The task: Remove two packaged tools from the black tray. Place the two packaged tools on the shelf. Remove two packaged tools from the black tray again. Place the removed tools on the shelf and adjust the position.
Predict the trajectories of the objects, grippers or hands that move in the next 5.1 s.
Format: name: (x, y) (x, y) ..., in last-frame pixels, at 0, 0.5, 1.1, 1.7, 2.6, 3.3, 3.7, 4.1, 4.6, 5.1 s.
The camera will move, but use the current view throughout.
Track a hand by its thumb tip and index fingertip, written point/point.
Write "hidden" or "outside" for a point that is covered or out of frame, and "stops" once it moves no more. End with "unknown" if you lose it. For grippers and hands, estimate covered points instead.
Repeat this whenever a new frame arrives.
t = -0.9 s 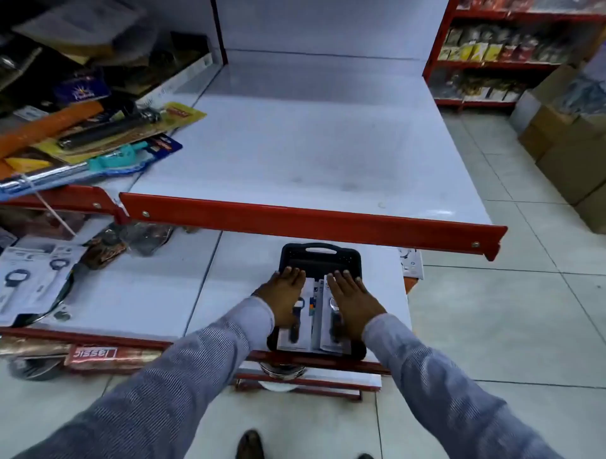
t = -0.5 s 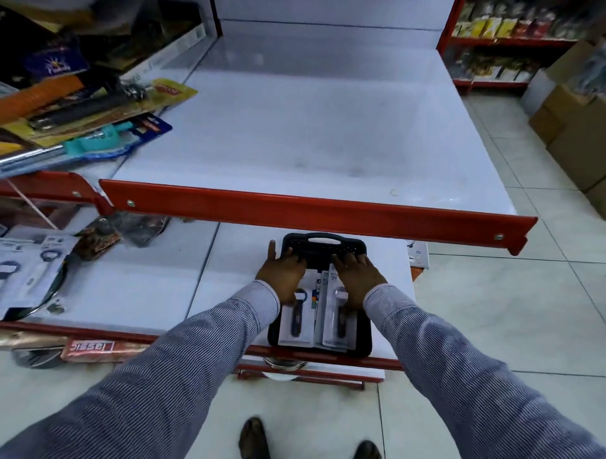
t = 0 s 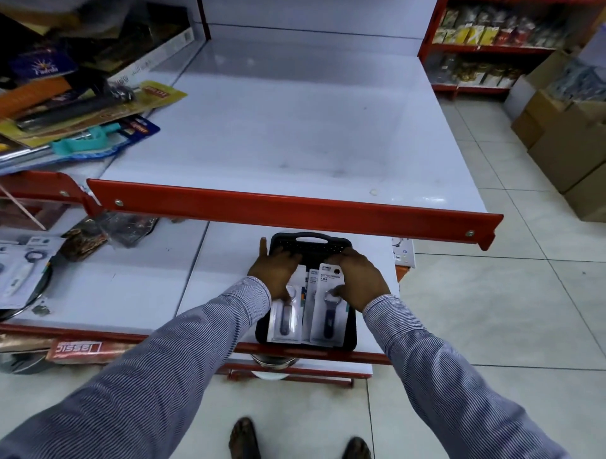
packaged black bottle opener: (287, 308) (262, 285) (256, 142) (256, 148) stops
packaged black bottle opener: (329, 306) (334, 270) (326, 143) (325, 161) stops
packaged white bottle opener: hidden (287, 328) (287, 328) (287, 328) (286, 306) (281, 295) (336, 153) (380, 138) (379, 156) (377, 171)
packaged white bottle opener: hidden (341, 371) (341, 371) (341, 371) (316, 306) (329, 274) hidden (484, 114) (505, 130) (507, 153)
left hand: (286, 299)/(297, 255) (257, 271)/(272, 257) (254, 94)/(260, 87) (292, 183)/(269, 107) (292, 318)/(292, 261) (277, 289)/(291, 279) (325, 108)/(311, 71) (386, 95)/(378, 83) (380, 172)/(388, 132) (381, 195)/(389, 146)
right hand: (333, 292)/(325, 260) (357, 252)/(343, 230) (335, 81)/(326, 71) (329, 158)/(358, 83) (320, 322)/(323, 263) (336, 275)/(323, 266) (445, 78)/(433, 53) (445, 91)/(432, 89) (427, 174)/(420, 136) (425, 191)/(413, 152)

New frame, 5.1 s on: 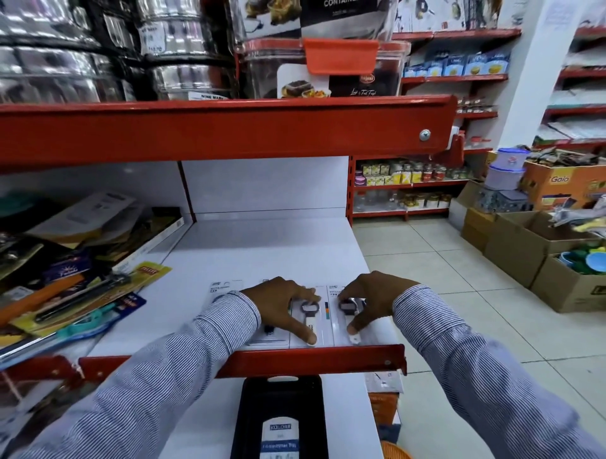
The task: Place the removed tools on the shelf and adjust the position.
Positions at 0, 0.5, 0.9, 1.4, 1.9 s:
packaged black bottle opener: (213, 318) (213, 318) (213, 318) (213, 318) (226, 320)
packaged black bottle opener: (269, 330) (269, 330) (268, 315) stops
packaged white bottle opener: (351, 318) (350, 322) (348, 323) (340, 325) (339, 324)
left hand: (314, 338)/(319, 295) (296, 321)/(301, 278) (269, 330)/(274, 290) (269, 335)/(275, 289) (228, 339)/(245, 297)
right hand: (347, 330)/(339, 297) (348, 335)/(324, 293) (348, 336)/(317, 305) stops

